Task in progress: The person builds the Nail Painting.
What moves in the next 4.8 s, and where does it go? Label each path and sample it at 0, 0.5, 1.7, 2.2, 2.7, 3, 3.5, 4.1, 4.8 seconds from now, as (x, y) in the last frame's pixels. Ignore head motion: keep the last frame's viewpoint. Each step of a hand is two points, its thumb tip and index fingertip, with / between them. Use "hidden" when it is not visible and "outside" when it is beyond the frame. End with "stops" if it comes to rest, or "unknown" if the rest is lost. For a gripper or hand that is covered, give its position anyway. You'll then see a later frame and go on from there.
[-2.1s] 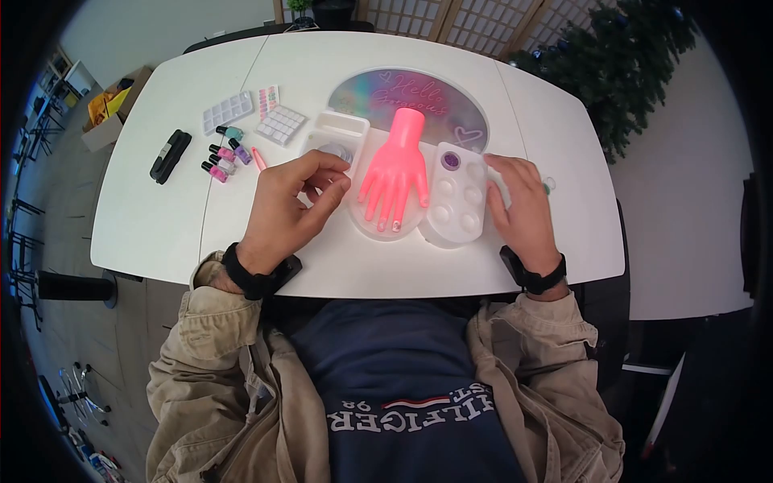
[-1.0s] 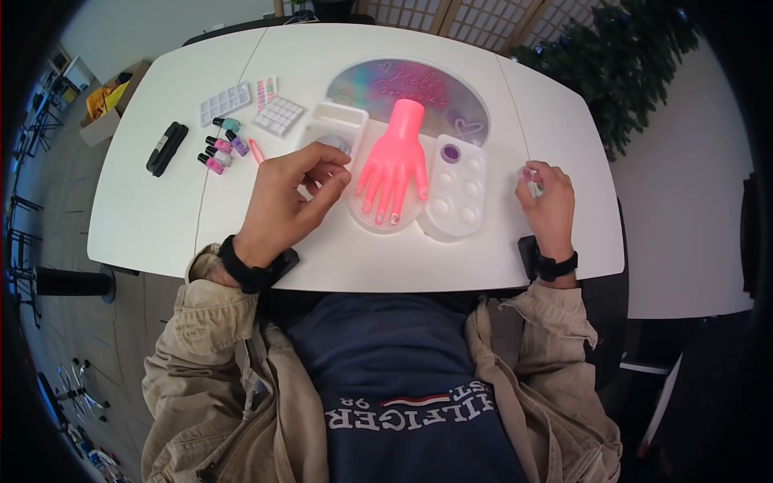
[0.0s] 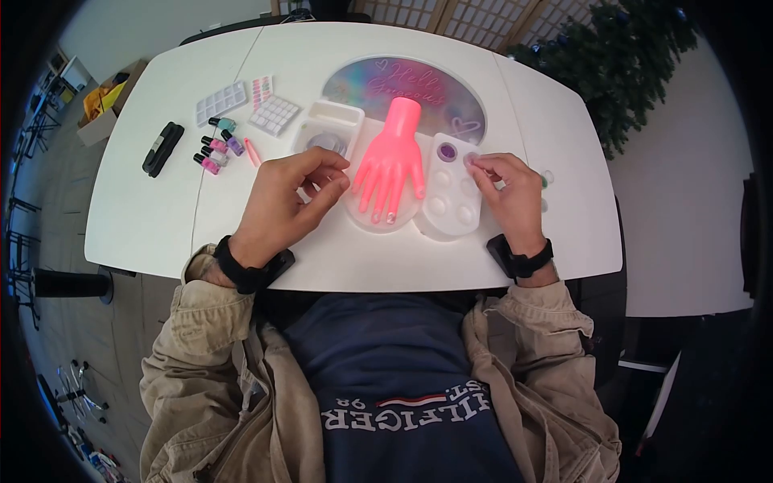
green glitter pot: (543, 182) hidden (540, 175) (494, 173) (457, 177) (446, 173) stops
teal glitter pot: (534, 215) (534, 215) (534, 215) (534, 215) (534, 215) (534, 215) (534, 215) (535, 212) (533, 197)
right hand: (473, 168)/(475, 161) (496, 176)/(501, 162) (532, 181)/(541, 175) (489, 186)/(502, 160) (458, 193)/(465, 177) (450, 190)/(453, 174) (464, 193)/(465, 176) (529, 211)/(547, 201) (524, 200)/(536, 193)

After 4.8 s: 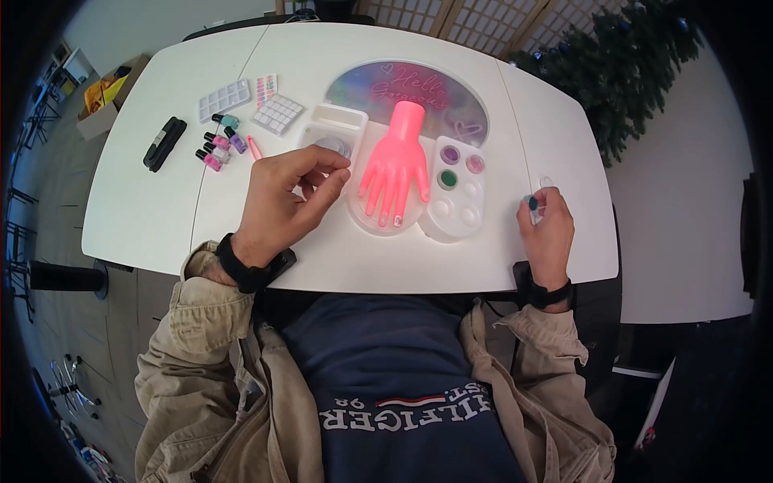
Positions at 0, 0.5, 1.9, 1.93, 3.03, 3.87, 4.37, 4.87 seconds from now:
teal glitter pot: (533, 203) (474, 186) stops
silver glitter pot: (537, 215) hidden (538, 210) (538, 210) (515, 192) (487, 203) (442, 207) (441, 207)
right hand: (523, 205)/(535, 198) (475, 199)/(480, 184) (530, 214)/(541, 193) (531, 214)/(541, 193) (516, 206)/(521, 186) (489, 218)/(494, 203) (447, 222)/(452, 208) (445, 223)/(447, 208)

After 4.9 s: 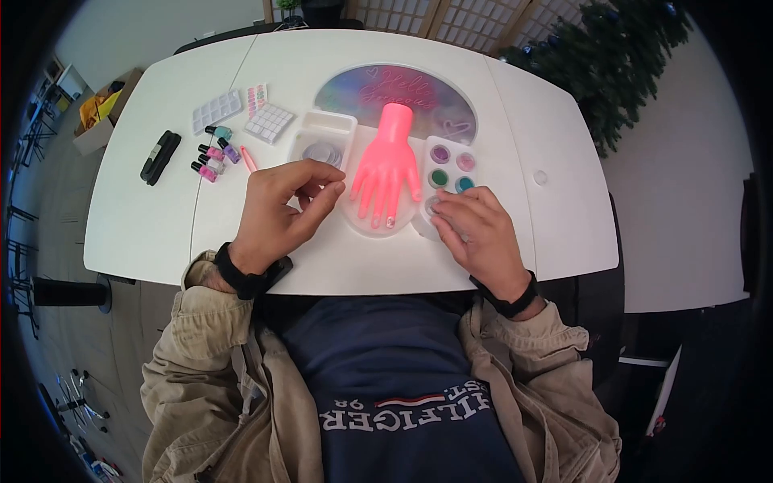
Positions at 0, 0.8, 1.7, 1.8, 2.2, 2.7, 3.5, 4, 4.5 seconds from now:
white glitter pot: (540, 178) (540, 178) (478, 201) (467, 207) (462, 212) (478, 205) stops
left hand: (335, 186)/(335, 179) (336, 187)/(336, 178) (333, 185)/(335, 177) (333, 186)/(335, 178) (335, 186)/(335, 177) (336, 186)/(335, 176) (285, 149)/(282, 129) (199, 91)/(197, 85) (202, 126)/(204, 101)
right hand: (437, 222)/(438, 207) (539, 183)/(551, 172) (488, 212)/(489, 196) (476, 219)/(477, 203) (467, 224)/(466, 210) (480, 216)/(478, 202) (501, 229)/(509, 217) stops

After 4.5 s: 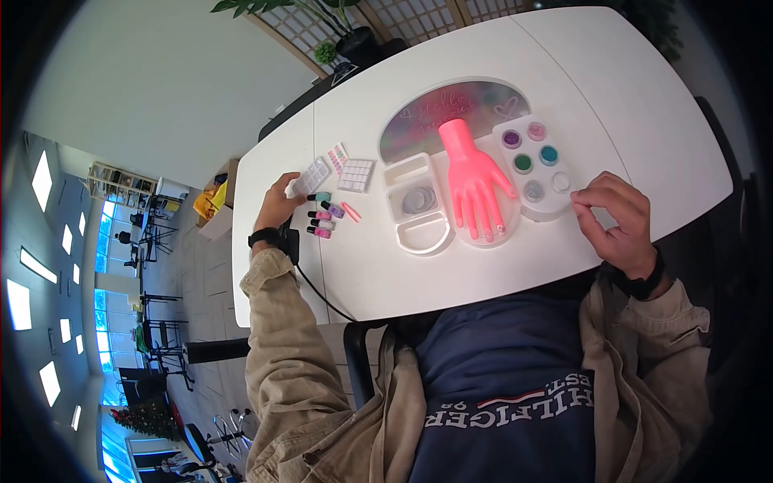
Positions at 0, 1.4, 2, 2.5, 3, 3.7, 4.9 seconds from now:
long clear tray of false nails: (309, 180) (308, 101) (383, 147) (389, 157) stops
square clear tray of false nails: (355, 175) (355, 175) hidden hidden hidden (355, 173) (317, 144)
left hand: (304, 195)/(297, 176) (300, 132)/(266, 110) (370, 165)/(357, 132) (377, 168)/(368, 144) (366, 163)/(360, 139) (357, 176)/(332, 165) (302, 148)/(295, 138)

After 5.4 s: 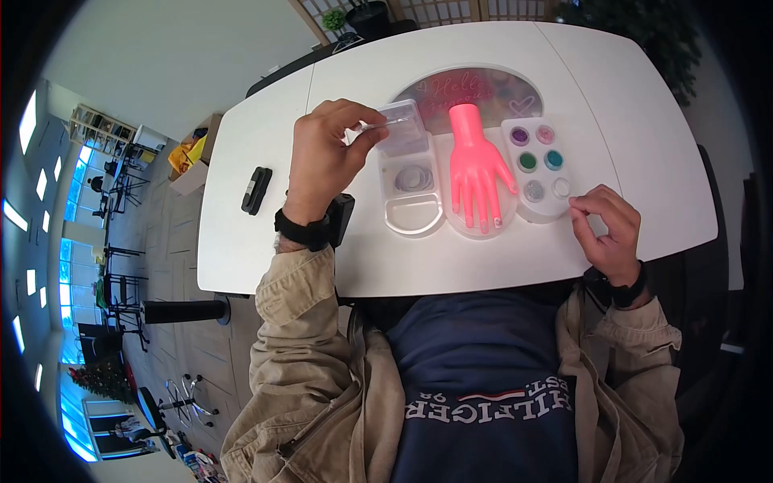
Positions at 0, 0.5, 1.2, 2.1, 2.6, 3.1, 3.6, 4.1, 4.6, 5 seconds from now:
square clear tray of false nails: (383, 124) (395, 131) (399, 133) (401, 140) stops
colorful nail sticker sheet: hidden hidden hidden (342, 136) (360, 149) (343, 143) (374, 108) (397, 123) stops
left hand: (380, 133)/(380, 121) (385, 137)/(385, 122) (386, 136)/(386, 120) (346, 154)/(341, 148) (364, 178)/(365, 131) (320, 130)/(324, 115) (337, 104)/(337, 96) (376, 121)/(384, 114) (370, 122)/(380, 113) (299, 122)/(299, 111)

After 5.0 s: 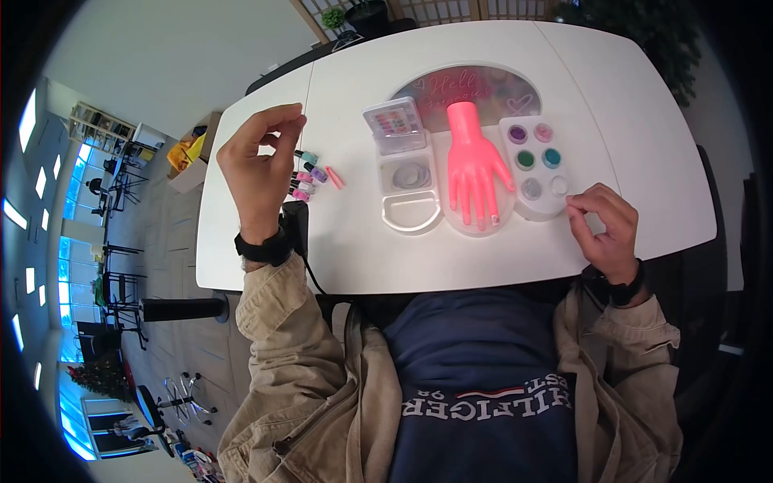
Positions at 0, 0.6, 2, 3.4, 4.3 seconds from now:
pink nail tool sticks: (335, 176) (335, 176) (377, 152) (385, 148) (385, 148)
left hand: (297, 119)/(297, 108) (299, 163)/(299, 156) (355, 159)/(366, 152) (265, 158)/(267, 148) (304, 200)/(284, 187)

